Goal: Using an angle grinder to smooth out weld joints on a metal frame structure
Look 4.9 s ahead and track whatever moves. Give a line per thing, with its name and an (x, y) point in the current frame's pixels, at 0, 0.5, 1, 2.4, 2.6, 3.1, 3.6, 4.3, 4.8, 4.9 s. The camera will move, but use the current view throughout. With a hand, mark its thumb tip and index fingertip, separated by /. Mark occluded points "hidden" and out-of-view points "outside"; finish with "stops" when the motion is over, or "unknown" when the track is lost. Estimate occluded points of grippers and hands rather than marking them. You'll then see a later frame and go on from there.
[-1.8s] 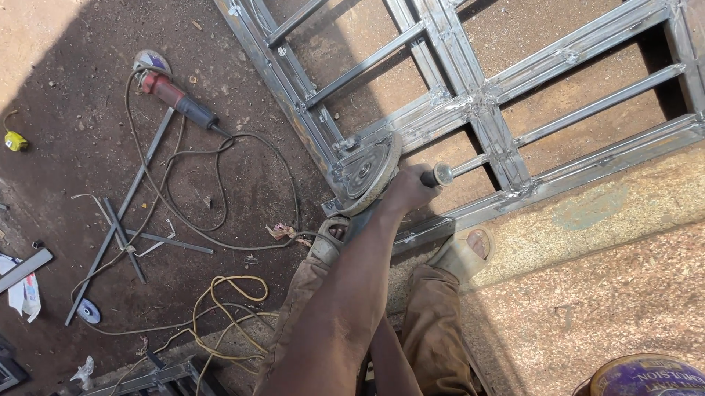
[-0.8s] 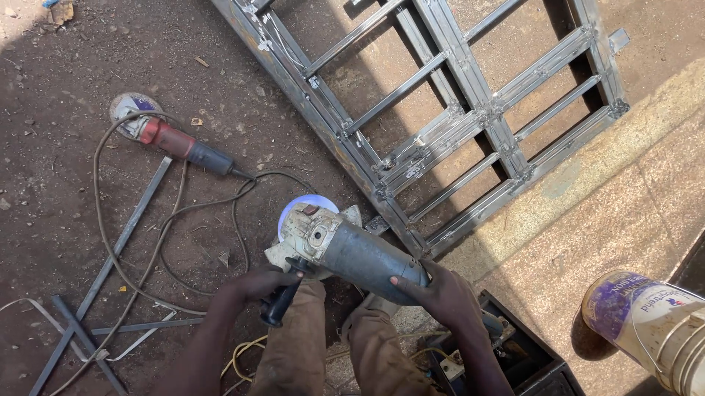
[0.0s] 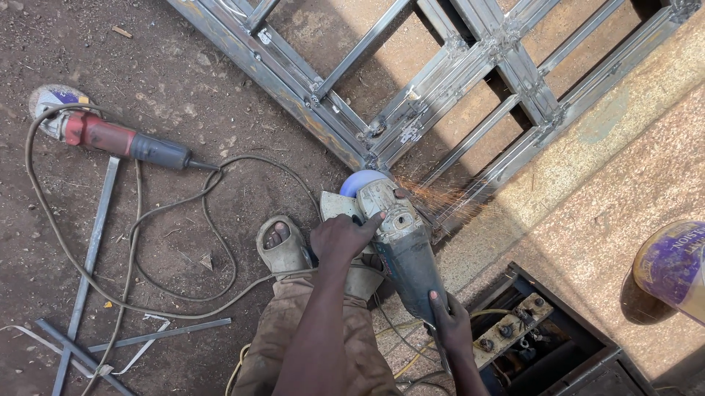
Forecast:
large blue Bosch angle grinder: (405, 249) (411, 242) (400, 246) (408, 240) (415, 239) (414, 238) (414, 241) (405, 241) (390, 234) (388, 230)
left hand: (384, 213)/(352, 240) (384, 201)/(358, 235) (370, 203)/(341, 233) (383, 197)/(354, 230) (389, 196)/(360, 227) (392, 193)/(363, 225) (397, 196)/(369, 227) (366, 191)/(350, 226) (355, 184)/(335, 212) (353, 182)/(333, 210)
right hand: (435, 291)/(427, 301) (450, 280)/(449, 287) (431, 279)/(430, 285) (443, 277)/(432, 297) (447, 276)/(439, 285) (445, 277)/(431, 291) (445, 283)/(431, 300) (435, 280)/(425, 299) (424, 270)/(414, 288) (421, 268)/(412, 286)

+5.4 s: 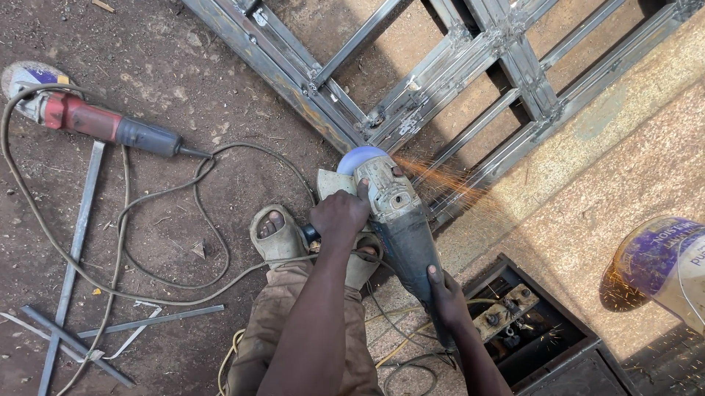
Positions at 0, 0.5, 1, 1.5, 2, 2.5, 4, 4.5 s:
large blue Bosch angle grinder: (402, 229) (401, 225) (404, 225) (410, 220) (392, 240) (389, 240) (423, 235) (418, 229)
left hand: (364, 179)/(346, 205) (357, 177)/(341, 208) (357, 176)/(346, 210) (358, 173)/(349, 208) (349, 191)/(337, 225) (352, 187)/(334, 221) (386, 191)/(361, 217) (381, 190)/(355, 217)
right hand: (433, 264)/(426, 278) (432, 259)/(431, 270) (439, 259)/(429, 283) (445, 258)/(442, 276) (420, 281)/(415, 292) (416, 279)/(405, 285) (448, 277)/(453, 282) (437, 278)/(438, 286)

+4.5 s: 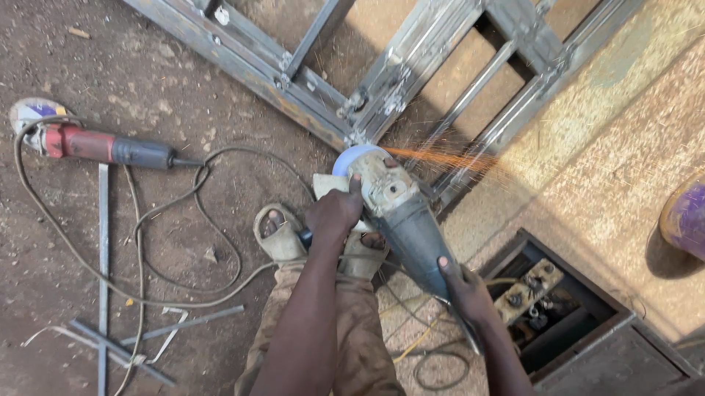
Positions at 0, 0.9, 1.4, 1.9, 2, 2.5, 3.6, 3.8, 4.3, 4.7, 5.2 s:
large blue Bosch angle grinder: (405, 220) (394, 224) (399, 218) (321, 180) (310, 172) (276, 165) (209, 119) (209, 121) (182, 104) (187, 95) (169, 84)
left hand: (357, 184)/(341, 214) (362, 186)/(332, 215) (361, 198)/(336, 217) (260, 172)/(257, 168) (246, 165)/(244, 158) (209, 149)/(211, 151) (117, 81)/(126, 95) (119, 88)/(132, 99) (93, 81)/(109, 79) (90, 74)/(107, 71) (86, 49)/(105, 56)
right hand: (429, 270)/(437, 278) (429, 256)/(428, 274) (440, 257)/(438, 276) (364, 220)/(384, 213) (350, 210)/(365, 210) (320, 209)/(322, 231) (263, 159)/(270, 207) (258, 160)/(267, 208) (211, 141)/(234, 166) (229, 146)/(253, 169) (197, 124)/(221, 172)

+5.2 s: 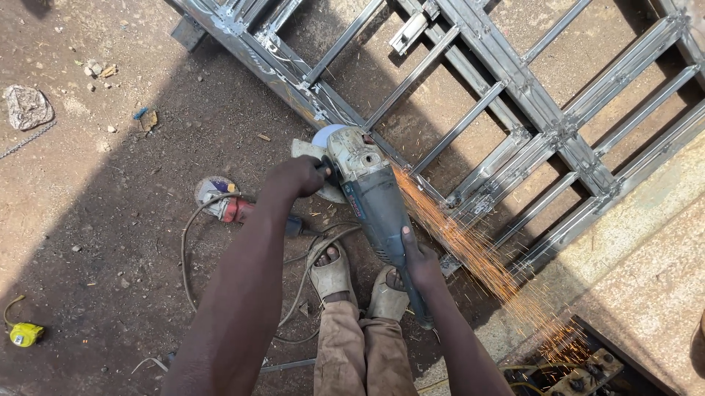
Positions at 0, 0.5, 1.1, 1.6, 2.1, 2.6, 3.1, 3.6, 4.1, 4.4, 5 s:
large blue Bosch angle grinder: (373, 194) (382, 199) (375, 205) (426, 257) (435, 253) (439, 251) (441, 252) (423, 253) (420, 248) (426, 255) (448, 266)
left hand: (327, 168)/(322, 166) (339, 169)/(327, 169) (332, 182)/(327, 176) (387, 235)/(376, 232) (390, 234)/(384, 227) (391, 234)/(387, 228) (394, 238)/(390, 230) (382, 235)/(376, 225) (380, 227)/(372, 216) (388, 233)/(380, 223) (413, 248)/(403, 239)
right hand: (401, 227)/(394, 255) (410, 236)/(399, 270) (403, 244)/(397, 272) (457, 297)/(439, 320) (463, 294)/(456, 310) (466, 289)/(462, 307) (466, 297)/(462, 309) (450, 293)/(439, 303) (445, 284)/(432, 299) (451, 292)/(438, 307) (477, 306)/(460, 325)

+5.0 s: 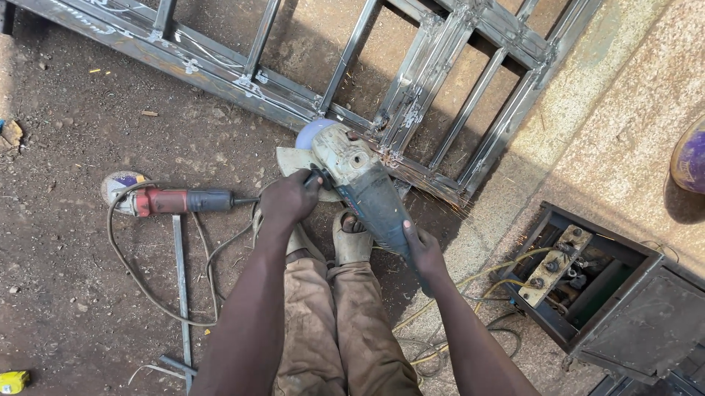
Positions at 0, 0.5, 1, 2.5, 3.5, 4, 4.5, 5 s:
large blue Bosch angle grinder: (366, 189) (426, 209) (435, 208) (433, 221) (414, 215) (352, 131) outside outside
left hand: (319, 181)/(314, 176) (377, 203)/(373, 200) (387, 203)/(382, 203) (387, 202)/(380, 201) (374, 190)/(363, 201) (300, 102)/(283, 117) outside outside
right hand: (404, 221)/(397, 245) (465, 242)/(461, 263) (473, 236)/(475, 257) (454, 277)/(465, 286) (452, 237)/(443, 289) (400, 161)/(382, 212) outside/(314, 43) outside/(302, 2)

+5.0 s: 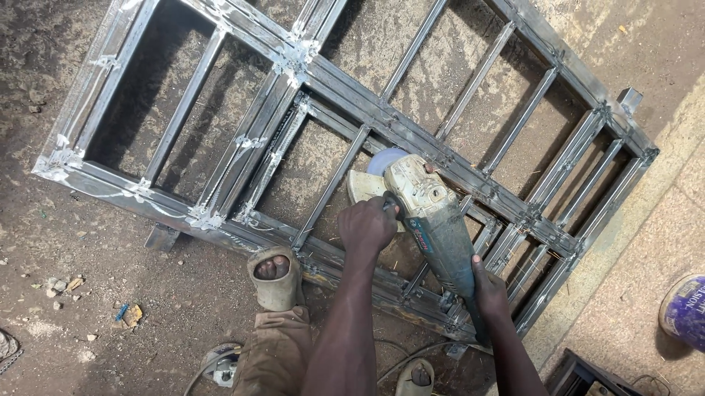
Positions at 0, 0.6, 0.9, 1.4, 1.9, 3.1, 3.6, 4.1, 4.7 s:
large blue Bosch angle grinder: (436, 222) (438, 212) (445, 220) (444, 223) (436, 198) (448, 225) (454, 234) outside outside
left hand: (394, 209)/(385, 211) (394, 209)/(385, 209) (394, 218)/(386, 216) (405, 206)/(392, 209) (388, 201)/(378, 203) (411, 198)/(395, 203) (412, 229)/(394, 223) outside outside
right hand: (473, 256)/(457, 285) (482, 236)/(473, 267) (488, 246)/(479, 273) (482, 249)/(464, 276) (489, 227)/(489, 261) (480, 251)/(455, 287) (501, 268)/(483, 297) outside outside

